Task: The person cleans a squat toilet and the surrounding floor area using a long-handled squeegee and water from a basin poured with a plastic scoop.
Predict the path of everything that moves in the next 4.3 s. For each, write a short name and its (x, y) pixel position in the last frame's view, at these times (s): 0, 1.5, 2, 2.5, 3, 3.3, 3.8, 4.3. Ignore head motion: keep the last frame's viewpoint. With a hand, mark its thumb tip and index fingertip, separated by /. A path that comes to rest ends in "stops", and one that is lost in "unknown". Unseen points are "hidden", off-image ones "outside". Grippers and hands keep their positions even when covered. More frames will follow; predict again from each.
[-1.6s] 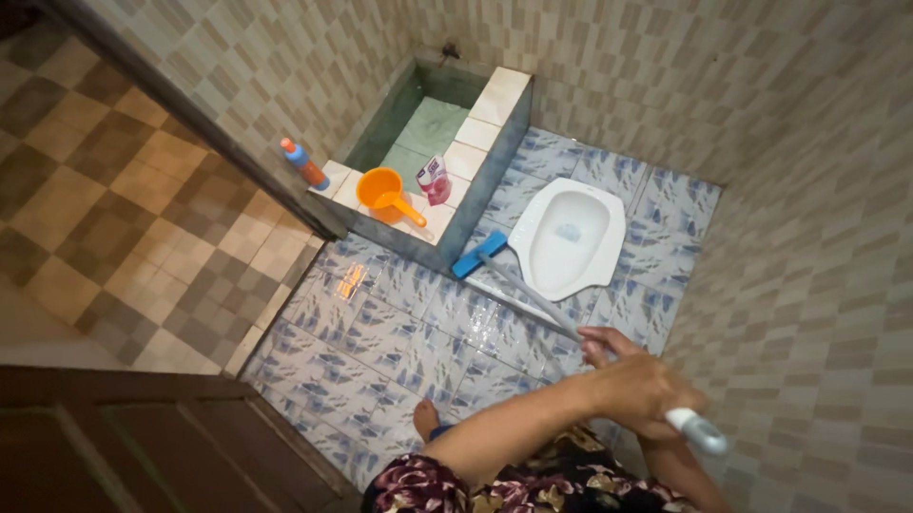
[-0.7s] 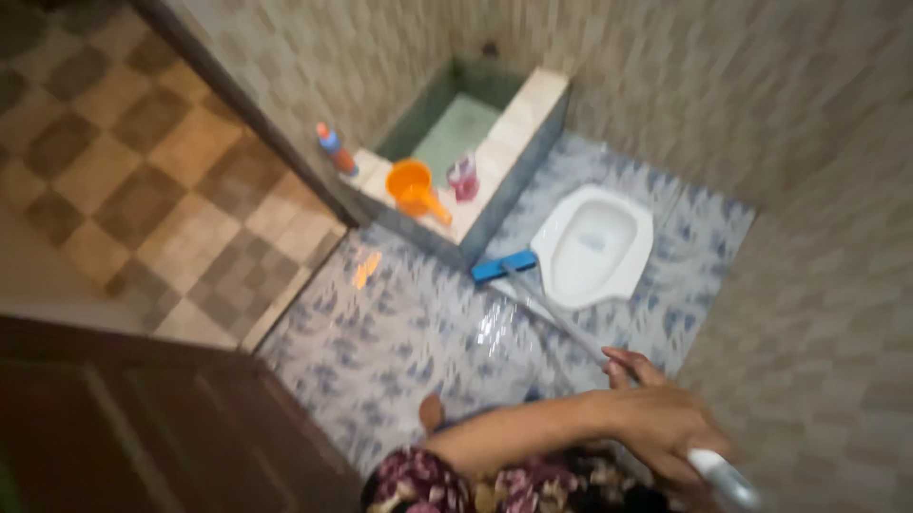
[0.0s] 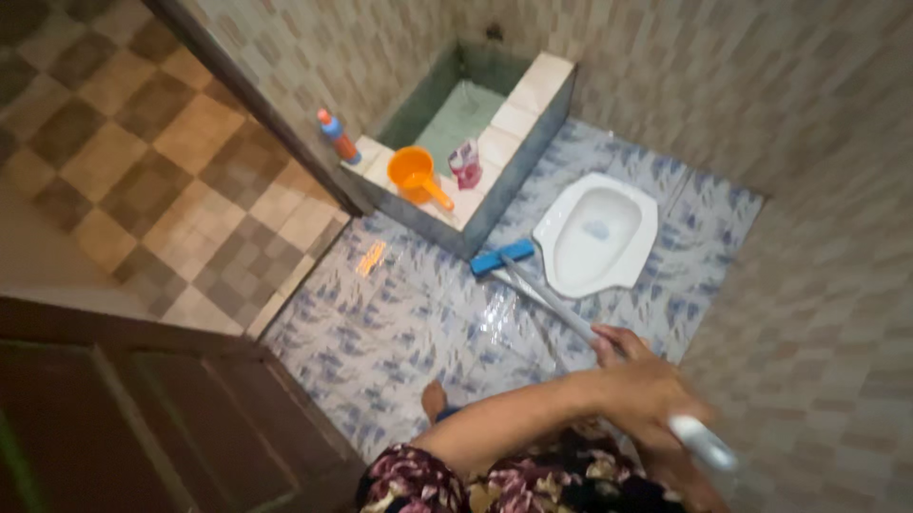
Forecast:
long-handled squeegee with blue head: (568, 316) (553, 305) (479, 275) (422, 222) (413, 216) (414, 172) (483, 154) (507, 136)
left hand: (684, 456)/(699, 442) (653, 464)/(662, 446) (432, 413)/(414, 396) (333, 305)/(308, 309) (290, 271)/(272, 276) (266, 191)/(268, 206) (357, 179)/(353, 196) (420, 135)/(401, 150)
right hand: (602, 355)/(602, 337) (573, 330)/(586, 314) (440, 331)/(433, 313) (420, 259)/(420, 247) (416, 255)/(412, 254) (406, 206)/(408, 206) (464, 209)/(456, 197) (484, 186)/(478, 187)

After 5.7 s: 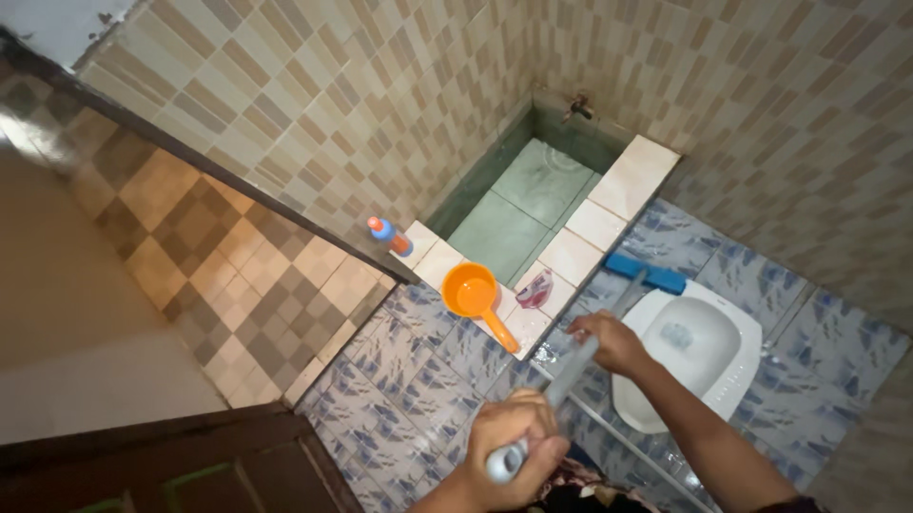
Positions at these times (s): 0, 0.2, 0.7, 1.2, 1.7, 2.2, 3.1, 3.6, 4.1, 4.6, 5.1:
long-handled squeegee with blue head: (606, 321) (623, 306) (630, 311) (638, 297) (645, 316) (643, 342) (672, 364) (688, 357) (694, 367) (688, 362) (676, 361)
left hand: (556, 439)/(530, 457) (578, 386)/(555, 401) (610, 401)/(588, 408) (601, 384)/(580, 390) (638, 380)/(616, 378) (666, 410)/(640, 410) (695, 460)/(661, 459) (715, 456)/(686, 454) (735, 485)/(703, 478) (719, 464)/(684, 458) (702, 469)/(664, 464)
right hand: (582, 339)/(576, 334) (612, 312)/(600, 293) (624, 303)/(617, 292) (629, 289)/(625, 282) (648, 318)/(637, 283) (625, 341)/(619, 317) (637, 366)/(628, 346) (650, 351)/(646, 337) (673, 349)/(656, 346) (654, 350)/(648, 339) (640, 354)/(633, 342)

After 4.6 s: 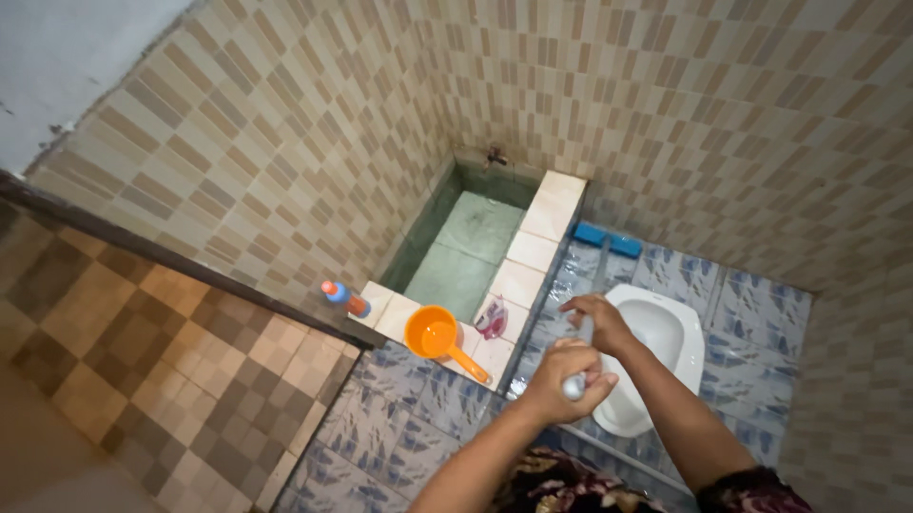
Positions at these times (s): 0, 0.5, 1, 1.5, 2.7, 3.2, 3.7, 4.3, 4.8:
long-handled squeegee with blue head: (591, 313) (578, 312) (537, 338) (474, 379) (380, 473) outside outside outside outside
left hand: (613, 379)/(585, 381) (599, 385)/(568, 389) (520, 390)/(506, 404) (427, 448)/(416, 468) outside outside outside outside outside
right hand: (572, 318)/(565, 309) (559, 322)/(551, 312) (512, 352)/(509, 337) (453, 376)/(451, 373) (372, 464)/(372, 455) (394, 488)/(403, 474) outside outside (653, 492)/(635, 483)

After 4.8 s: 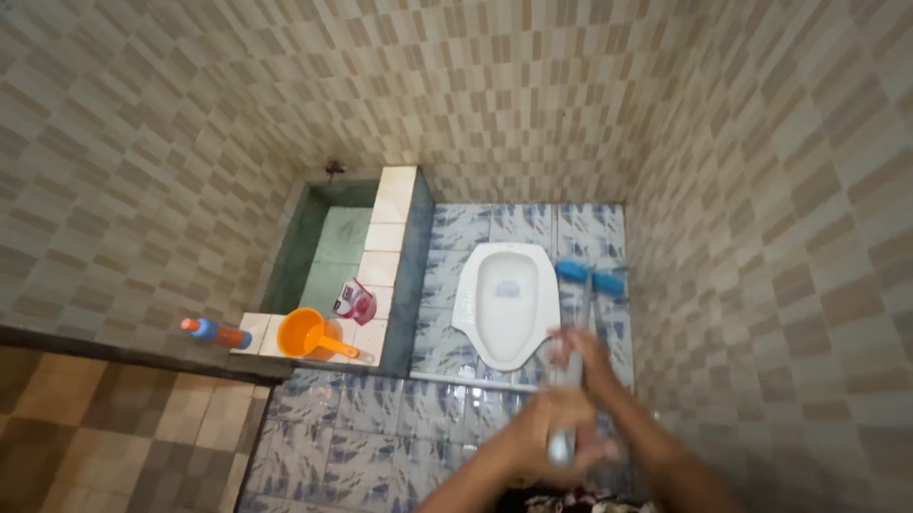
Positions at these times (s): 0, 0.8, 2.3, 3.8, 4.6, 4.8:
long-handled squeegee with blue head: (582, 335) (625, 277) (529, 265) (526, 364) (521, 422) (518, 394)
left hand: (605, 452)/(572, 444) (655, 373)/(628, 371) (561, 351)/(540, 361) (489, 472)/(460, 467) outside outside
right hand: (568, 334)/(554, 333) (606, 275)/(590, 277) (510, 269)/(506, 272) (502, 362)/(498, 365) (493, 409)/(491, 407) (492, 391)/(495, 383)

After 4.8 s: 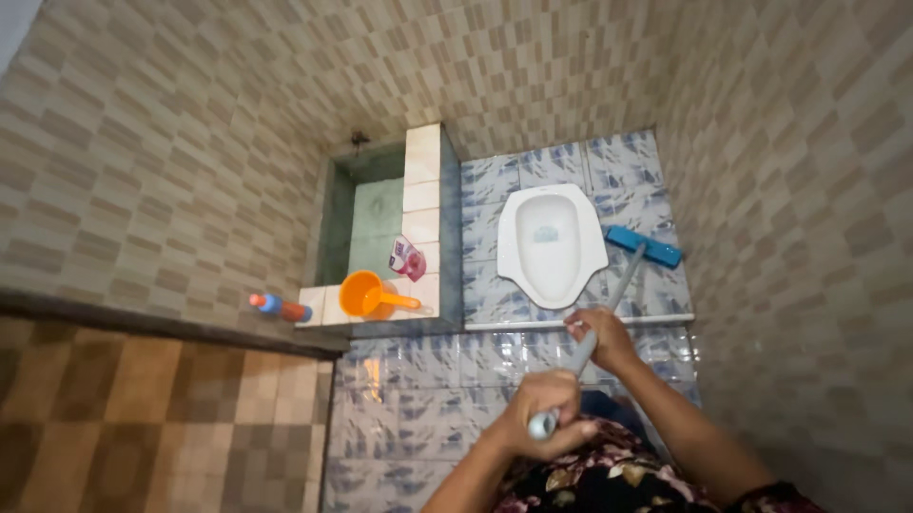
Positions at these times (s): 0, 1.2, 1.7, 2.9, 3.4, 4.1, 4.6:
long-handled squeegee with blue head: (606, 313) (520, 384) (517, 358) (499, 386) (403, 394) (396, 390) (454, 380)
left hand: (590, 430)/(554, 426) (476, 511)/(447, 507) (454, 456)/(434, 465) (425, 502)/(402, 503) outside outside (363, 493)/(341, 498)
right hand: (567, 326)/(568, 320) (496, 400)/(494, 395) (502, 364)/(499, 362) (481, 387)/(480, 378) (386, 419)/(385, 404) (395, 388)/(395, 382) (451, 383)/(445, 372)

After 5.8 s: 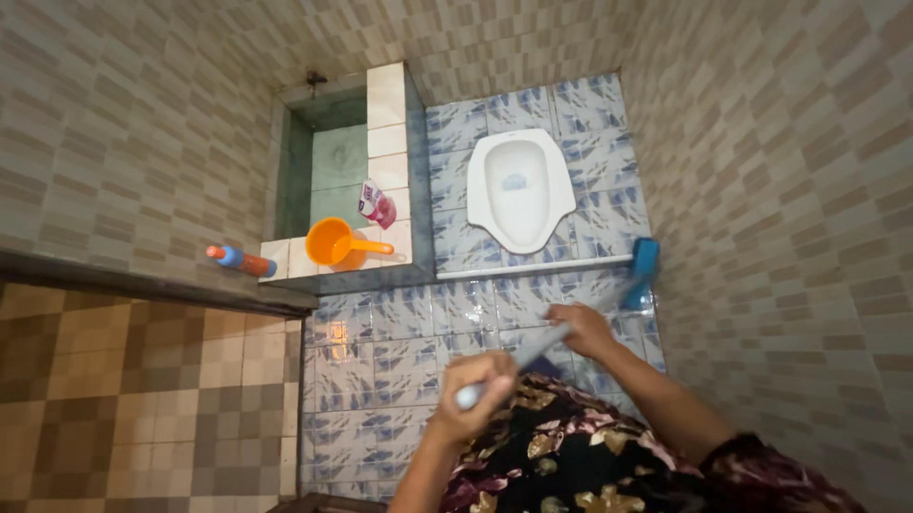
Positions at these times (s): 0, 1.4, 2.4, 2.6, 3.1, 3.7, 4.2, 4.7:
long-handled squeegee with blue head: (578, 322) (552, 302) (405, 293) (414, 285) (437, 277) (522, 286) (372, 283) (406, 274)
left hand: (512, 378)/(496, 399) (495, 370)/(479, 392) (330, 402)/(324, 418) (369, 386)/(350, 406) (381, 366)/(367, 390) (437, 316)/(436, 338) (262, 326)/(265, 348) (309, 290)/(310, 309)
right hand: (550, 330)/(546, 320) (543, 317)/(529, 305) (414, 297)/(409, 290) (421, 293)/(414, 287) (440, 292)/(435, 288) (528, 305)/(512, 284) (389, 292)/(377, 288) (423, 279)/(411, 270)

